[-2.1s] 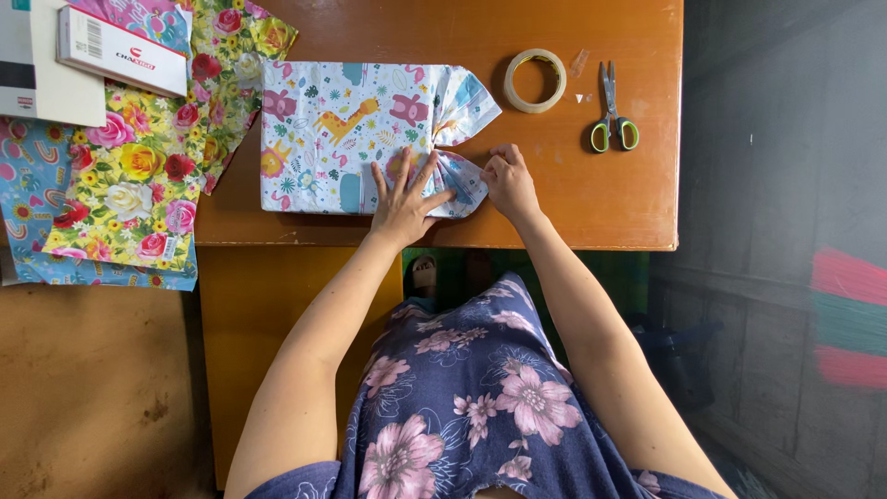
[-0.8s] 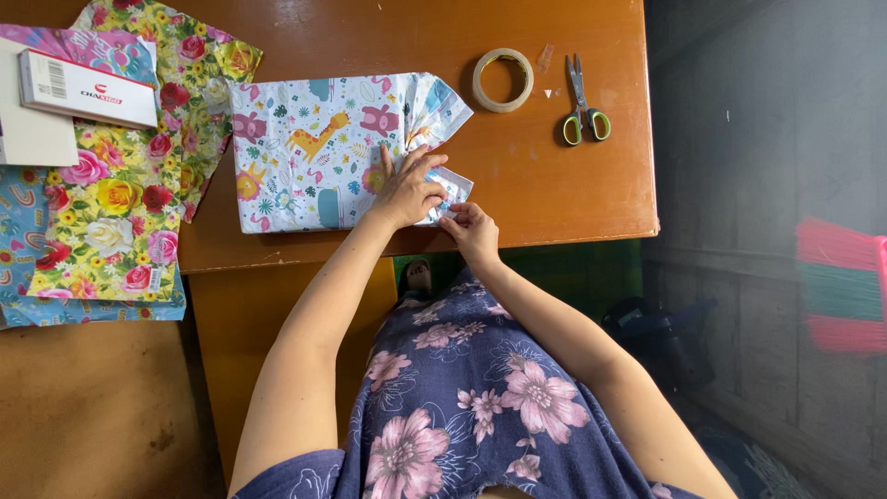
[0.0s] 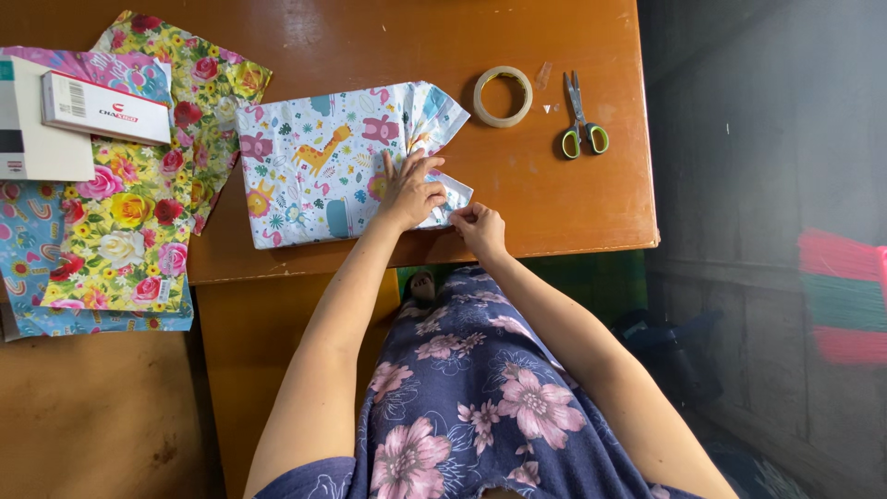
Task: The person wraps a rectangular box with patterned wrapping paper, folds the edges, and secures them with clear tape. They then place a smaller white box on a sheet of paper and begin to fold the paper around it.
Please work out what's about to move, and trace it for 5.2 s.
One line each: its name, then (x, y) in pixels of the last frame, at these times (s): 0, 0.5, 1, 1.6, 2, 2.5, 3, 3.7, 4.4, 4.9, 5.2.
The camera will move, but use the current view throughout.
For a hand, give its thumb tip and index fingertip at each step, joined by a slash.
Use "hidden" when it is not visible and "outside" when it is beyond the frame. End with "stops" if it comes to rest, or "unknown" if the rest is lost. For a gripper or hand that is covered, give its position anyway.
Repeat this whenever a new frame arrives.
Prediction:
gift wrapped in animal-print paper: (341, 164) (333, 160) (333, 162) (353, 139) (331, 77) (354, 81) (357, 86) (351, 73) (345, 58) stops
left hand: (440, 199)/(437, 200) (382, 115)/(375, 91) (335, 84)/(331, 91) (283, 97)/(280, 102) (262, 113)/(217, 81) (227, 54)/(216, 40) (221, 24)/(227, 20) (264, 75)/(237, 29) (275, 51)/(247, 17) (284, 57)/(263, 34) (285, 58)/(264, 33)
right hand: (452, 217)/(456, 217) (466, 195)/(477, 185) (413, 225)/(394, 228) (404, 171)/(442, 125) (426, 91)/(440, 10) (452, 33)/outside (453, 30)/outside (448, 2)/outside outside outside outside

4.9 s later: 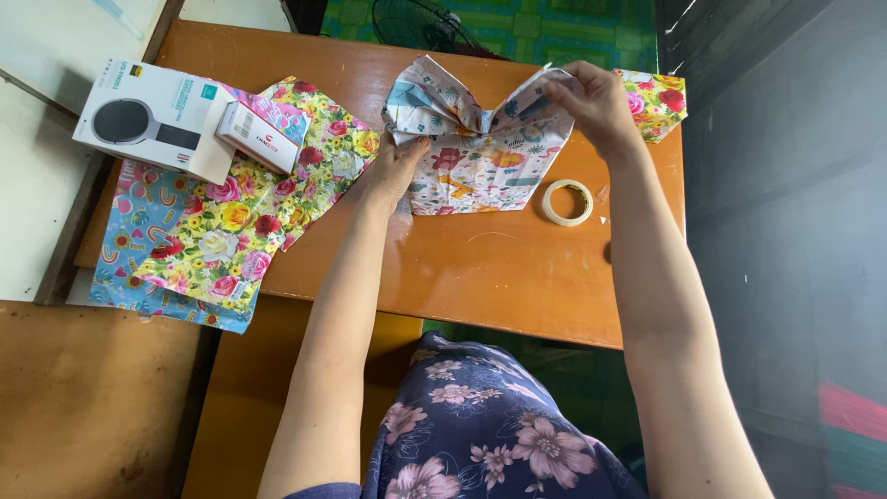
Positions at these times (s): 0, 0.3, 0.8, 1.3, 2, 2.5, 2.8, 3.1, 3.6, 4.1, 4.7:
gift wrapped in animal-print paper: (474, 152) (474, 152) (471, 153) (472, 152) (479, 162) (489, 164) (490, 158) (490, 156) (486, 160) stops
left hand: (426, 142)/(410, 126) (427, 143)/(412, 125) (429, 138)/(407, 114) (430, 135)/(400, 106) (412, 113)/(387, 97) (540, 93)/(539, 88) (548, 100)/(553, 93) (568, 115)/(573, 100) (560, 109)/(566, 101) (450, 127)/(472, 110) (465, 129)/(470, 136)
right hand: (546, 90)/(547, 84) (544, 68)/(545, 72) (498, 172)/(493, 145) (525, 152)/(539, 128) (582, 99)/(581, 101) (574, 118)/(568, 115) (576, 121)/(569, 120) (579, 122)/(573, 121) (574, 126)/(570, 127) (548, 142)/(571, 91) (557, 137)/(580, 91)

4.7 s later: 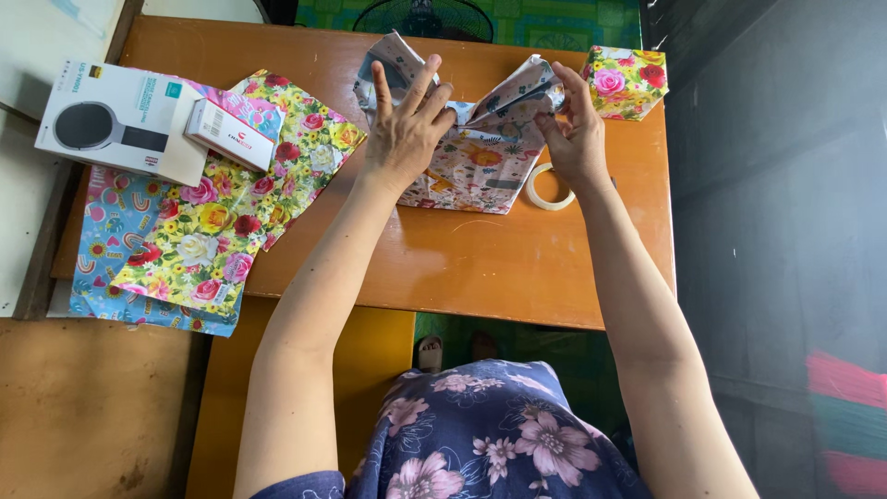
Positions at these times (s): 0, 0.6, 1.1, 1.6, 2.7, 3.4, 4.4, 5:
left hand: (440, 115)/(446, 122) (434, 132)/(435, 115) (454, 119)/(443, 117) (451, 123)/(442, 123) (434, 71)/(437, 49) (399, 39)/(404, 27) (386, 98)/(379, 95) (399, 121)/(381, 104)
right hand: (535, 117)/(555, 67) (538, 123)/(557, 72) (540, 121)/(559, 73) (471, 171)/(468, 132) (478, 165)/(462, 119) stops

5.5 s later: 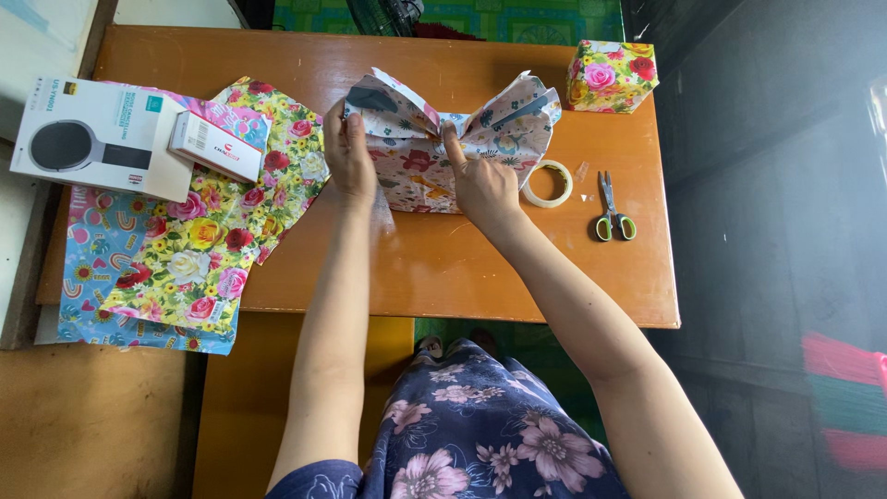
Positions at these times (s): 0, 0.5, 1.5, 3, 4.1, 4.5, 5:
gift wrapped in animal-print paper: (443, 154) (444, 153) (449, 147) (454, 143) (494, 87) (522, 49) (517, 59)
left hand: (352, 115)/(355, 102) (347, 102)/(351, 95) (389, 115)/(370, 98) (402, 152)/(390, 129) (448, 162)/(432, 125) (461, 99)/(441, 60) (463, 94)/(444, 67)
right hand: (470, 173)/(452, 122) (473, 174)/(453, 122) (473, 168)/(459, 115) (511, 153)/(520, 133) (544, 164)/(554, 124) (563, 107)/(577, 74) (561, 108)/(576, 72)

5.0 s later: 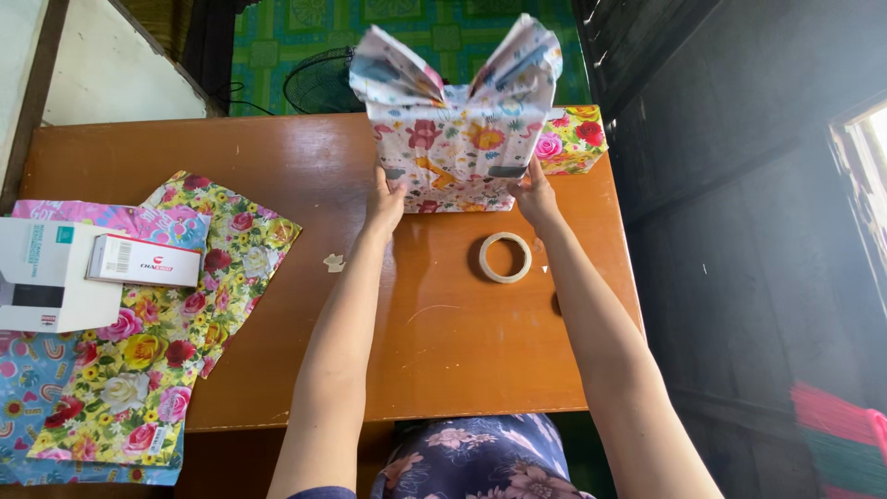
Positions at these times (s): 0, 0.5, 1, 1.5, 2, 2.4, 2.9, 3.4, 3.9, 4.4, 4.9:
gift wrapped in animal-print paper: (456, 140) (452, 134) (417, 153) (439, 167) (442, 168) (443, 161) (420, 164) stops
small white box with red logo: (146, 262) (146, 262) (146, 262) (146, 262) (146, 262) (146, 262) (146, 262) (146, 262) (146, 262) (117, 267) (176, 269)
yellow floral wrapping paper sheet: (125, 370) (125, 370) (125, 370) (125, 370) (125, 370) (125, 370) (125, 370) (125, 370) (125, 370) (159, 386) (248, 350)
left hand: (403, 180)/(381, 153) (404, 189)/(390, 166) (401, 206)/(388, 197) (444, 202)/(446, 207) (463, 220)/(464, 220) (442, 233)/(437, 216) (306, 272)/(301, 265) (139, 343)/(118, 346) (126, 353)/(74, 354) (134, 344)/(121, 356) (226, 340)/(227, 337)
right hand: (509, 186)/(520, 148) (508, 194)/(524, 147) (500, 188)/(510, 143) (487, 228)/(501, 192) (507, 231)/(507, 198) (512, 218)/(513, 185) (377, 264)/(388, 263) (296, 298)/(285, 288) (188, 310)/(160, 259) (139, 301)/(113, 226) (195, 290)/(196, 229)

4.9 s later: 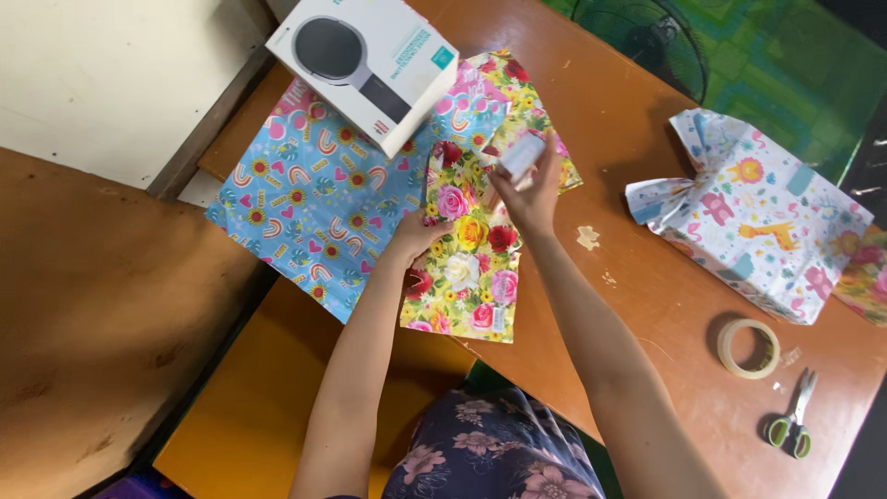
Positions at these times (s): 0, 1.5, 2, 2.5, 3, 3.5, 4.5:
small white box with red logo: (520, 157) (737, 384) (689, 343) (708, 362) (708, 362) (708, 362) (697, 344)
yellow floral wrapping paper sheet: (466, 249) (608, 299) (605, 295) (603, 300) (604, 299) (591, 288) (600, 291)
left hand: (451, 226)/(444, 220) (572, 324)/(579, 308) (527, 302)/(527, 268) (542, 276)/(533, 273) (531, 279)/(521, 280) (587, 309)/(594, 266) (598, 335)/(629, 296)
right hand: (491, 176)/(552, 131) (694, 320)/(722, 315) (619, 323)/(652, 306) (650, 346)/(670, 336) (653, 359)/(666, 361) (639, 364)/(644, 362) (661, 346)/(672, 330)

